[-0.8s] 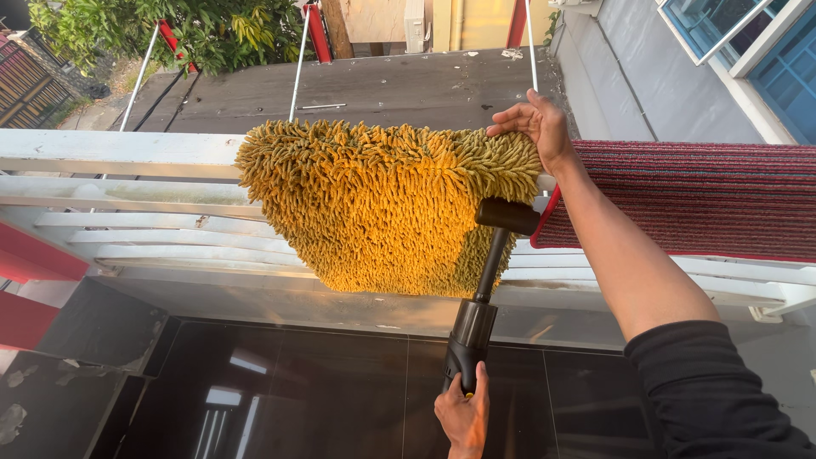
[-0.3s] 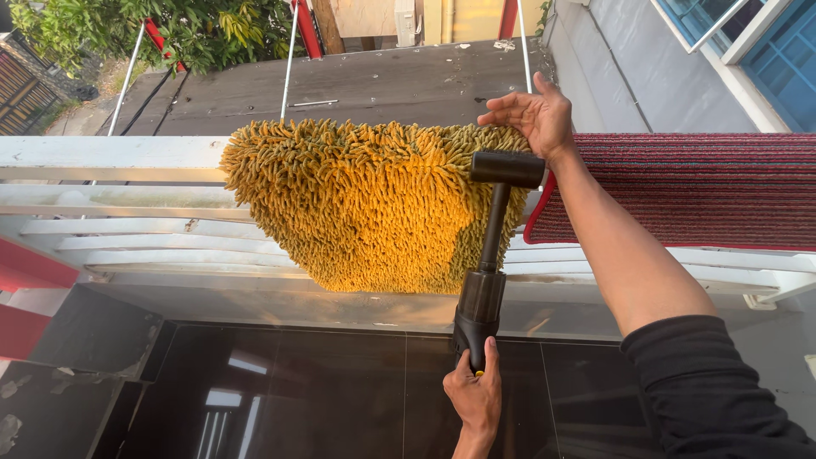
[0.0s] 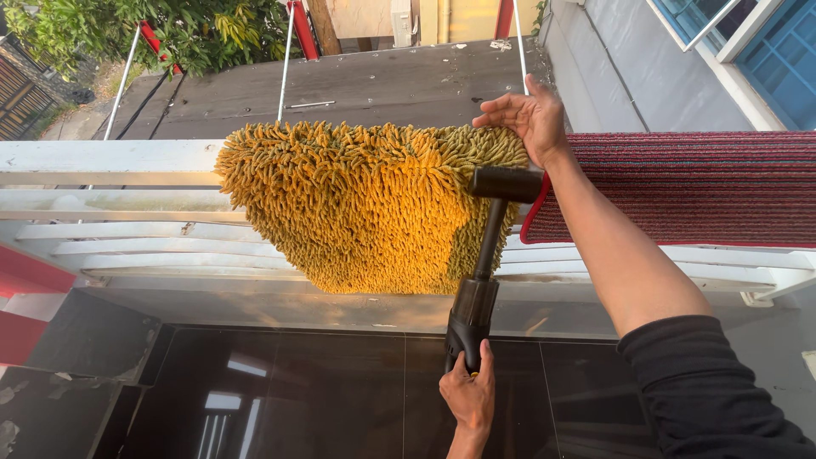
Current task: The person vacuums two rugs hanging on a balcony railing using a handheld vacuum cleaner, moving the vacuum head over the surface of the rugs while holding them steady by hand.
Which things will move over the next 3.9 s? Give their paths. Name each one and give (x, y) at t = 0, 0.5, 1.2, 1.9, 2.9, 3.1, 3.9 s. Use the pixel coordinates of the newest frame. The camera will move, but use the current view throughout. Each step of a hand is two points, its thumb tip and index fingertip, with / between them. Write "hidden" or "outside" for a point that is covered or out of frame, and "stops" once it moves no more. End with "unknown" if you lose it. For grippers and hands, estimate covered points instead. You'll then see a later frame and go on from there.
black handheld vacuum cleaner: (478, 286) (469, 300) (473, 279) (460, 301) (457, 290) (454, 297) (428, 270)
left hand: (484, 341)/(481, 365) (473, 357)/(473, 382) (477, 338)/(475, 362) (464, 356)/(461, 384) (462, 345)/(464, 371) (459, 351)/(459, 375) (437, 328)/(438, 348)
right hand: (533, 75)/(484, 109) (528, 79)/(484, 112) (530, 78)/(484, 112) (529, 79)/(486, 113) (526, 83)/(488, 116) (526, 85)/(489, 119) (498, 118)/(489, 122)

